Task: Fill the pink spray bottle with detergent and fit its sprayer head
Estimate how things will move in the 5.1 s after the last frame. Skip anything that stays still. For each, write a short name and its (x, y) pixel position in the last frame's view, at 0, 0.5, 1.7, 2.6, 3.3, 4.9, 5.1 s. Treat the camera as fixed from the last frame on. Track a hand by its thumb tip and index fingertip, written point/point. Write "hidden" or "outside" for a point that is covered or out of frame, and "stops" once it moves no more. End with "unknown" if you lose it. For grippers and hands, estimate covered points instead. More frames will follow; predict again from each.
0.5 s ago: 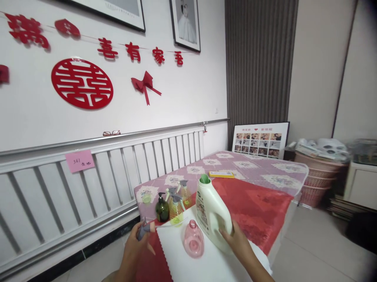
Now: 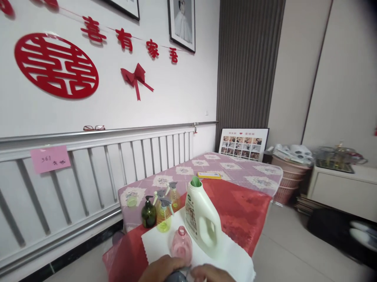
pink spray bottle: (181, 245) (181, 245) (184, 255) (182, 273) (181, 273) (178, 235) (178, 235)
grey and pink sprayer head: (154, 247) (189, 257) (185, 216) (185, 233) (181, 236) (183, 232) (183, 232)

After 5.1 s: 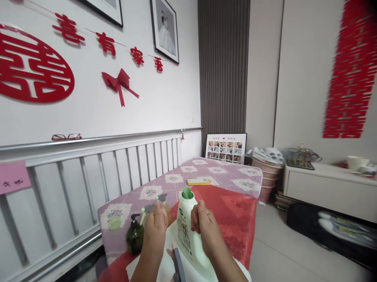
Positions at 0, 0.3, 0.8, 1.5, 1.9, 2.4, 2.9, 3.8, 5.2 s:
grey and pink sprayer head: (177, 262) (177, 262) (172, 268) (168, 265) (166, 267) (163, 265) (167, 269) (177, 275) (179, 274)
left hand: (159, 202)/(163, 223) (140, 232)/(150, 236) outside/(170, 274) outside/(174, 276) outside/(175, 280) outside/(175, 280) outside/(174, 278) outside/(172, 278) (175, 281)/(180, 268)
right hand: (199, 199)/(198, 224) (192, 233)/(194, 241) outside/(172, 264) outside/(168, 270) outside/(166, 275) outside outside outside outside

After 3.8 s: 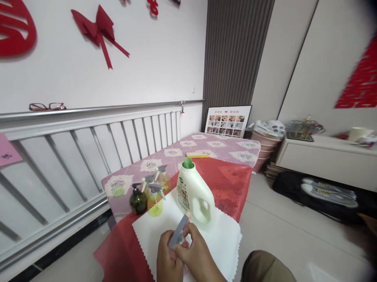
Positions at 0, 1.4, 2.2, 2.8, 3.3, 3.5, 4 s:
pink spray bottle: (178, 253) (184, 251) (186, 262) (176, 259) (172, 257) (173, 256) (175, 259)
left hand: (182, 242)/(175, 232) (178, 236)/(182, 225) (176, 236)/(179, 229) (176, 234)/(180, 225) (179, 239)/(181, 225) stops
right hand: (179, 248)/(184, 239) (181, 242)/(174, 238) (180, 249)/(181, 236) (181, 241)/(181, 240) (178, 238)/(181, 239) (178, 235)/(179, 236) (185, 240)/(179, 240)

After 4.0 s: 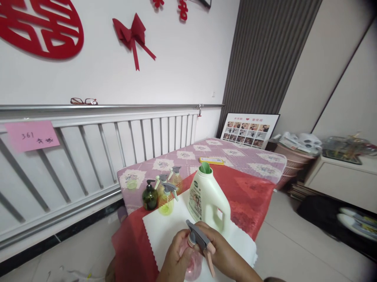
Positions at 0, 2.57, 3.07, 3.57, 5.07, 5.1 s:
right hand: (198, 246)/(191, 245) (189, 245)/(190, 244) (189, 248)/(192, 239) (190, 243)/(192, 242) (194, 244)/(194, 244) (194, 244)/(193, 244)

